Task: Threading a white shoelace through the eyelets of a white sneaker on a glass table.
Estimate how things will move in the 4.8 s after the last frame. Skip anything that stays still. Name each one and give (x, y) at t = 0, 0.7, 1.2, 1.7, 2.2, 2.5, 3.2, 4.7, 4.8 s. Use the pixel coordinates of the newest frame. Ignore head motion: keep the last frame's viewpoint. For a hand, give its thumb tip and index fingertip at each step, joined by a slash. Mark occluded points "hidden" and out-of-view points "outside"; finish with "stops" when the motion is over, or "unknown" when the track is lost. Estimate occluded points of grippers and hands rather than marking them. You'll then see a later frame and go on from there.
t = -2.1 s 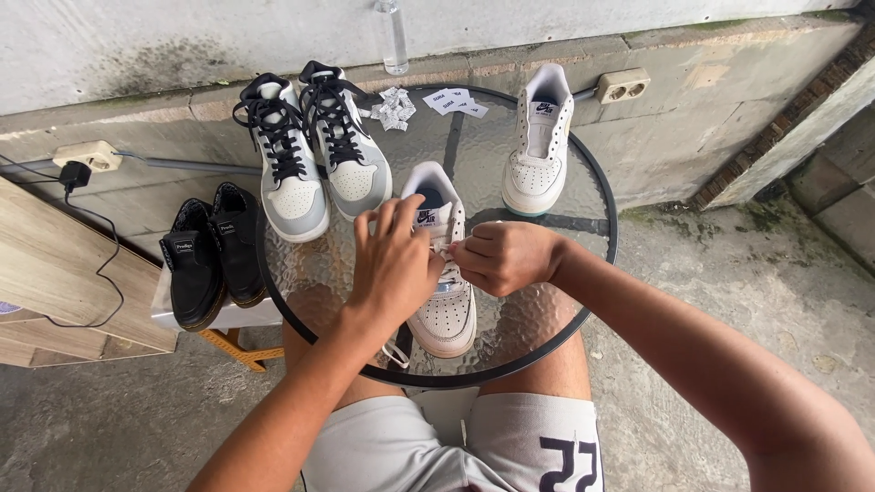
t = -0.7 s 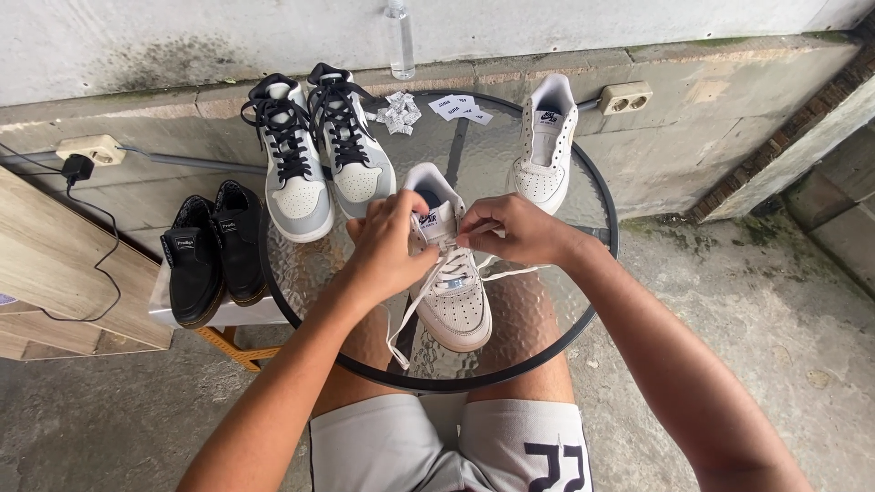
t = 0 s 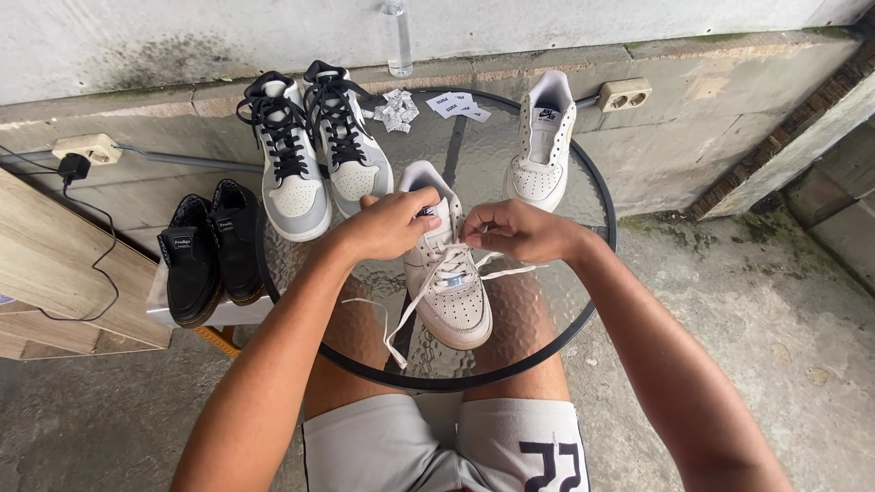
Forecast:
white low-top sneaker: (444, 265) (445, 262) (437, 257) (437, 260) (432, 258) (425, 257) (424, 263) (448, 262) (465, 269)
left hand: (435, 218)/(437, 218) (436, 247)/(442, 222) (431, 249)/(441, 221) (448, 238)/(446, 230) (455, 237)/(446, 234) (452, 227)/(444, 231) (454, 234)/(445, 231) (462, 203)/(452, 206) (465, 195)/(456, 184)
right hand: (469, 242)/(461, 245) (468, 220)/(463, 220) (475, 226)/(472, 225) (478, 226)/(479, 227) (470, 218)/(475, 214) (457, 213)/(468, 213) (471, 222)/(483, 226) (550, 200)/(539, 196) (537, 195)/(528, 191)

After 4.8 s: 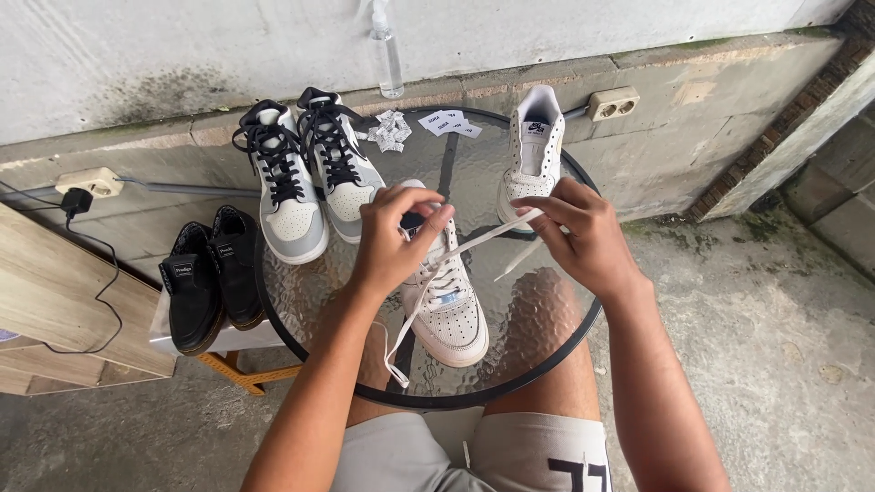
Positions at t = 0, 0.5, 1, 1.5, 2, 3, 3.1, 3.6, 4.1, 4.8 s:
white shoelace: (444, 267) (443, 267) (446, 276) (445, 291) (443, 291) (444, 271) stops
left hand: (454, 211)/(445, 201) (464, 221)/(464, 242) (492, 230)/(491, 250) (517, 233)/(509, 254) (527, 221)/(524, 240) (470, 196)/(479, 208) (441, 225)/(444, 226) (444, 254)/(445, 248) (436, 254)/(434, 249) (379, 214)/(380, 213)
right hand: (525, 208)/(517, 204) (495, 215)/(483, 208) (495, 247)/(488, 247) (487, 257)/(492, 263) (480, 252)/(489, 257) (464, 250)/(462, 244) (463, 253)/(462, 242) (463, 257)/(462, 244) (441, 254)/(439, 235) (442, 257)/(442, 235)

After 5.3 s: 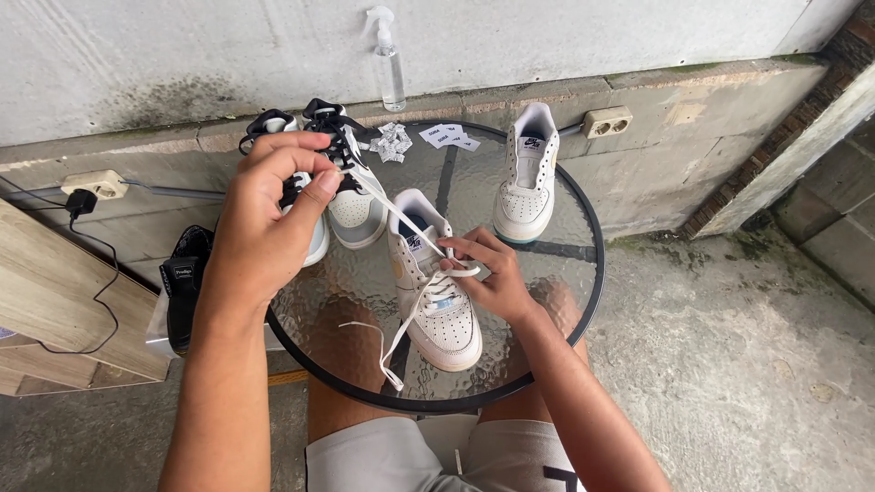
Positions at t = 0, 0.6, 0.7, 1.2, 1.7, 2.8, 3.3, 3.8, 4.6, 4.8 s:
left hand: (334, 172)/(337, 174) (227, 146)/(228, 136) (210, 148)/(206, 131) (215, 141)/(221, 136) (346, 155)/(334, 161) (437, 252)/(427, 261) (427, 258)/(425, 261) (416, 254)/(413, 256) (419, 256)/(412, 261) (408, 259)/(403, 264)
right hand: (441, 261)/(437, 241) (447, 263)/(440, 241) (446, 262)/(439, 241) (459, 258)/(460, 258) (457, 262)/(451, 257) (459, 258)/(456, 260) (465, 252)/(449, 238) (467, 259)/(435, 240) (435, 288)/(439, 249) (434, 291)/(441, 254)

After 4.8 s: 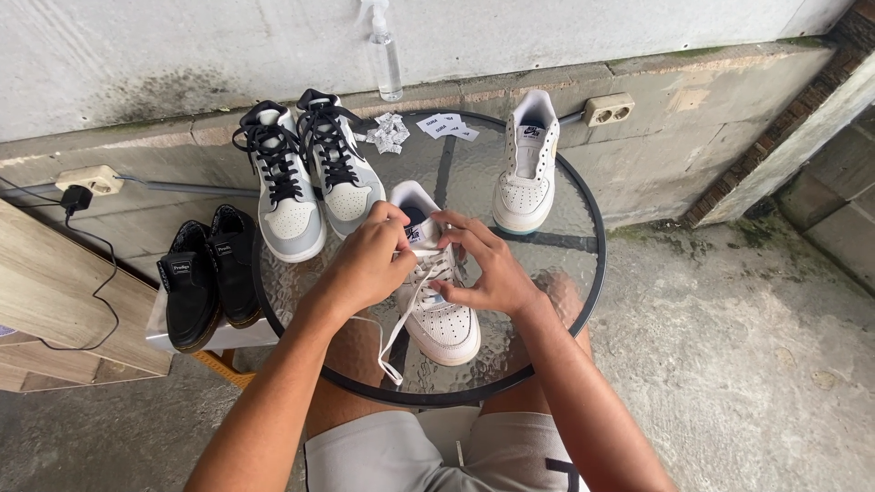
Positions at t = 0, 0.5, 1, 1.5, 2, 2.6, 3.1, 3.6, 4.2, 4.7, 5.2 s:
white low-top sneaker: (435, 280) (436, 280) (436, 280) (432, 278) (429, 278) (427, 278) (425, 278) (422, 279) (420, 278) (409, 286) (409, 286)
white shoelace: (433, 272) (436, 270) (435, 271) (437, 267) (434, 265) (430, 277) (425, 278) (415, 275) (411, 271) (393, 267) (387, 260)
left hand: (405, 253)/(400, 258) (419, 251)/(416, 255) (416, 257)/(410, 266) (448, 186)/(434, 193) (440, 187)/(427, 172) (430, 297)/(413, 290) (410, 271)/(408, 274) (380, 269)/(386, 277) (334, 236)/(350, 240) (344, 191)/(352, 204) (370, 235)/(357, 181)
right hand: (432, 285)/(439, 248) (430, 279)/(429, 242) (428, 278)/(424, 242) (431, 279)/(444, 212) (430, 279)/(444, 207) (454, 265)/(446, 240) (431, 282)/(422, 255) (428, 274)/(425, 259) (426, 279)/(430, 273) (398, 275)/(401, 275) (365, 221)/(366, 222)

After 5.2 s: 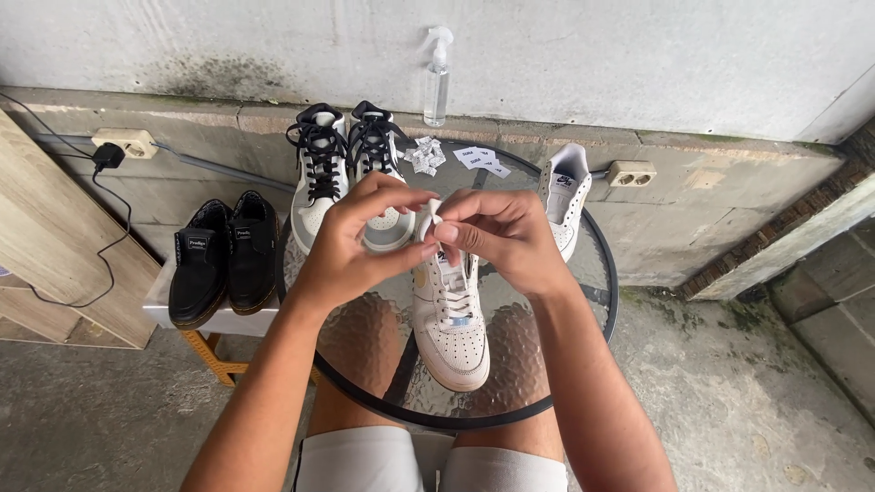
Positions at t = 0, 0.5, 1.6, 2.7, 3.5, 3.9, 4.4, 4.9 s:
white shoelace: (448, 275) (445, 285) (421, 266) (451, 275) (462, 302) (455, 298) stops
left hand: (435, 249)/(435, 197) (437, 230)/(432, 219) (361, 223)/(369, 221) (310, 169)/(321, 161) (504, 255)/(504, 244) (464, 267)/(455, 252) (466, 262)/(459, 259) (464, 257)/(463, 256)
right hand: (437, 235)/(437, 236) (432, 220)/(424, 219) (430, 272)/(423, 269) (504, 289)/(501, 291) (510, 256)/(508, 260) (482, 287)/(480, 284) (479, 289)/(475, 287) (472, 282)/(469, 281)

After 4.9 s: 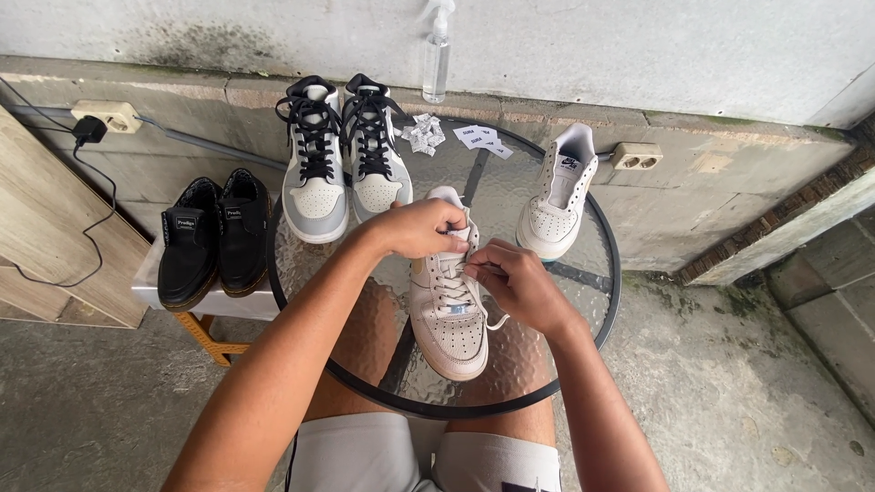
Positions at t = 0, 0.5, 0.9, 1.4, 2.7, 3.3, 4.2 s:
left hand: (464, 243)/(463, 240) (444, 258)/(461, 239) (448, 270)/(463, 242) (443, 272)/(466, 241) (445, 257)/(442, 265) (463, 254)/(464, 260) (442, 266)/(440, 267)
right hand: (472, 270)/(469, 268) (465, 269)/(462, 267) (468, 275)/(466, 277) (468, 272)/(461, 270) (464, 271)/(460, 270) (469, 274)/(468, 226) (464, 275)/(463, 240)

